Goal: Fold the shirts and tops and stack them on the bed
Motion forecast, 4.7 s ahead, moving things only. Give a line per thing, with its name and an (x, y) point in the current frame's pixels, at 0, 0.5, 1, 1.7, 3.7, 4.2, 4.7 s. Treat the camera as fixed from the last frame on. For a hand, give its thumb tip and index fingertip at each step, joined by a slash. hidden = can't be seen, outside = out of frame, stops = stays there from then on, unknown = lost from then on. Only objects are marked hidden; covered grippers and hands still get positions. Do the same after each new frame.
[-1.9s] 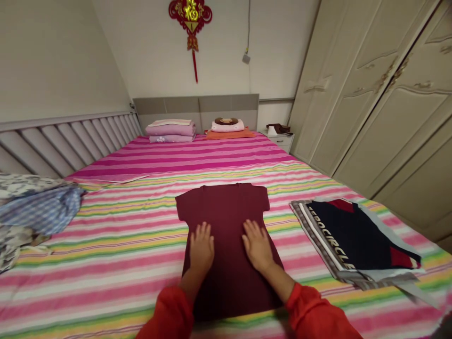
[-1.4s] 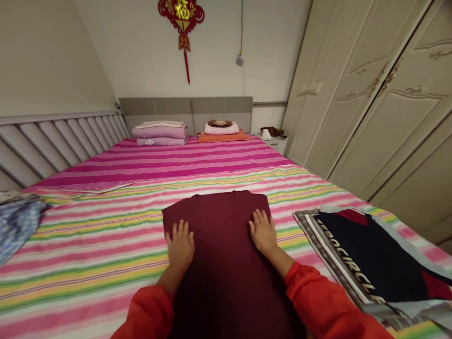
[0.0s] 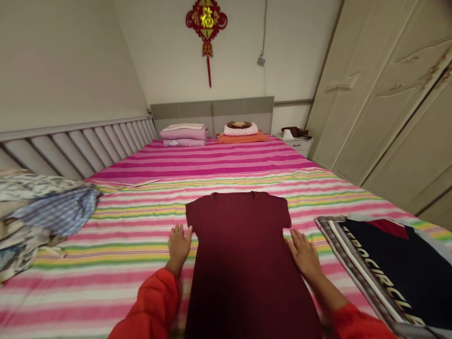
maroon T-shirt: (242, 259) (242, 255) (240, 253) (247, 255) (244, 251) (245, 251) (253, 257)
left hand: (188, 228)/(182, 224) (195, 213)/(183, 202) (195, 201)/(194, 204) (221, 204)/(220, 198) unknown
right hand: (288, 239)/(289, 230) (291, 251)/(292, 242) (291, 252)/(292, 241) (291, 251)/(292, 241) (232, 197)/(233, 190) (221, 213)/(221, 204) (281, 209)/(288, 211)

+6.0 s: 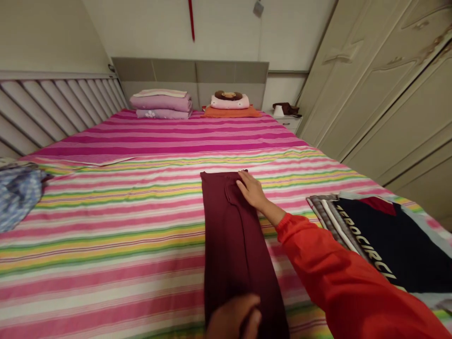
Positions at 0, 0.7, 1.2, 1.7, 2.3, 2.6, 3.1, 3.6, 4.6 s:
maroon T-shirt: (237, 240) (233, 242) (233, 242) (233, 243) (242, 312) (241, 271) (235, 241) (233, 239) (240, 287)
right hand: (236, 183)/(235, 174) (248, 291)/(238, 262) (296, 313)/(279, 292) (285, 320)/(262, 306) outside (292, 331)/(278, 325) (256, 235)/(255, 235) (249, 254)/(243, 237) outside

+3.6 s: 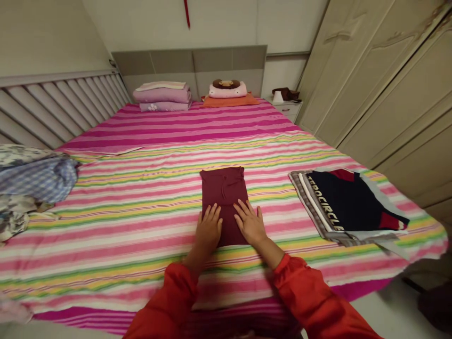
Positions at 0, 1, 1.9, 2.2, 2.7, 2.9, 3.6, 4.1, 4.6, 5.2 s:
maroon T-shirt: (225, 204) (228, 232) (226, 229) (227, 230) (227, 230) (227, 230) (227, 230) (229, 221) (220, 224) (219, 226)
left hand: (218, 218)/(219, 207) (196, 282)/(219, 264) (207, 210)/(208, 211) (218, 216)/(218, 202) (218, 216)/(217, 206) (205, 217)/(205, 207) (228, 250)/(225, 228) (235, 229)/(242, 216) (205, 215)/(208, 215) (211, 214)/(211, 202)
right hand: (236, 214)/(233, 204) (270, 279)/(246, 263) (244, 205)/(242, 205) (234, 210)/(233, 198) (231, 213)/(230, 204) (242, 211)/(239, 203) (252, 224)/(246, 213) (271, 219)/(260, 211) (271, 219)/(260, 214) (206, 221)/(204, 205)

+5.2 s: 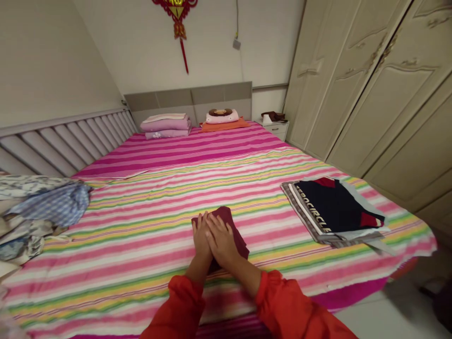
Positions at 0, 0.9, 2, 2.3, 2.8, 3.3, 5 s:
maroon T-shirt: (221, 237) (217, 241) (294, 254) (336, 219) (339, 203) (340, 202) (343, 206)
left hand: (213, 227)/(213, 216) (190, 236)/(189, 230) (219, 229)/(216, 222) (213, 235)/(209, 227) stops
right hand: (208, 232)/(206, 219) (234, 227)/(234, 217) (295, 240)/(295, 231) (337, 209)/(331, 198) (345, 199)/(340, 198) (343, 193)/(343, 183) (280, 314)/(292, 274)

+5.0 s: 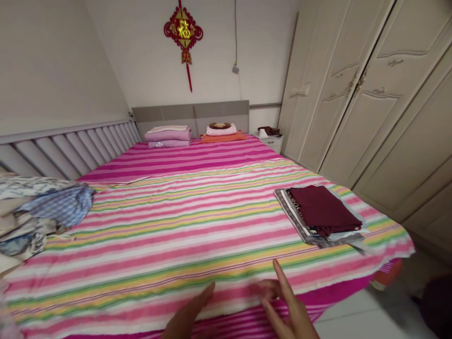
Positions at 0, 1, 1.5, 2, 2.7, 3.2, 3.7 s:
maroon T-shirt: (323, 207) (323, 207) (323, 207) (324, 205) (246, 266) (234, 274) (243, 273)
right hand: (268, 297)/(278, 261) (259, 263)/(266, 224) (292, 229)/(293, 219) (313, 205)/(308, 212) (264, 227)/(263, 229) (248, 271)/(250, 233) (265, 268)/(257, 268)

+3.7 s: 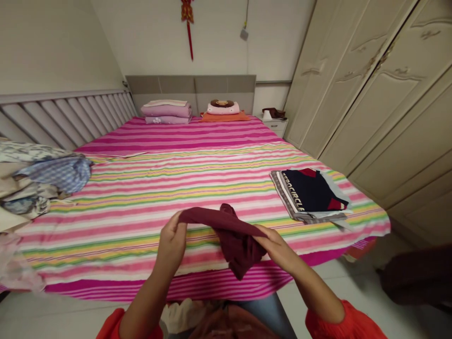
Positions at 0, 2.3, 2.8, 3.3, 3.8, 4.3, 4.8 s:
maroon T-shirt: (230, 234) hidden (143, 194) stops
navy and red lettered shirt: (311, 190) (311, 190) (304, 187) (282, 179) (232, 240) (213, 226) (210, 233)
right hand: (251, 232)/(243, 233) (191, 151)/(190, 148) (313, 183)/(312, 187) (270, 192)/(267, 193) (229, 249)/(234, 252) (274, 225)/(277, 231) (218, 266)/(217, 243)

